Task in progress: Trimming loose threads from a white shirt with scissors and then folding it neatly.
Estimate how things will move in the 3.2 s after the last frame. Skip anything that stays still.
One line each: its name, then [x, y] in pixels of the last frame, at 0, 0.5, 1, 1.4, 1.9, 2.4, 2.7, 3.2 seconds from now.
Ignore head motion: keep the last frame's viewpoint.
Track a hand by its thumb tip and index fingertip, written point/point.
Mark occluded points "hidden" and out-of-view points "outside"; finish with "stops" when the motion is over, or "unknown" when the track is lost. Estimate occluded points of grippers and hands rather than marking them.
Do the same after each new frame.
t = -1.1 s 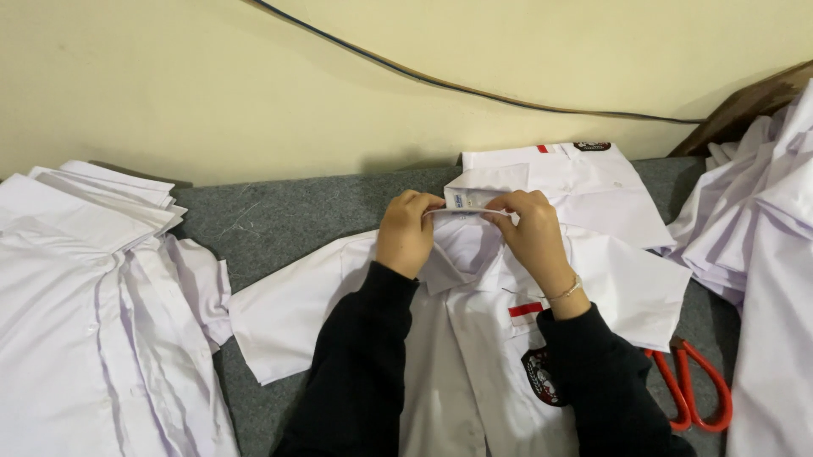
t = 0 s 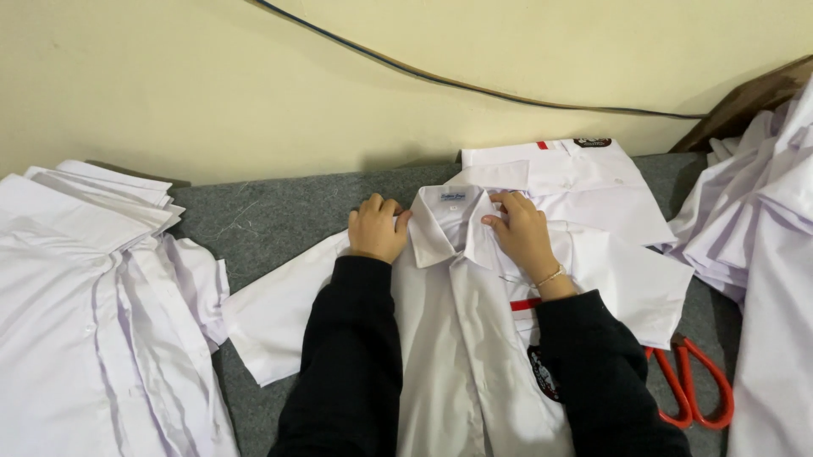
white short-sleeved shirt with badge: [464, 336] [463, 336] [467, 324] [465, 338] [467, 332] [475, 313] [468, 312] [474, 314]
left hand: [412, 212]/[396, 215] [419, 217]/[404, 217] [416, 181]/[394, 179] [446, 209]/[436, 211] [484, 184]/[470, 180] [478, 164]/[473, 164] [476, 174]/[469, 169] [483, 175]/[478, 170]
right hand: [480, 218]/[491, 199] [485, 214]/[489, 206] [488, 185]/[510, 181] [568, 203]/[580, 187] [622, 231]/[625, 228] [660, 217]/[685, 230] [653, 228]/[670, 236] [661, 231]/[669, 236]

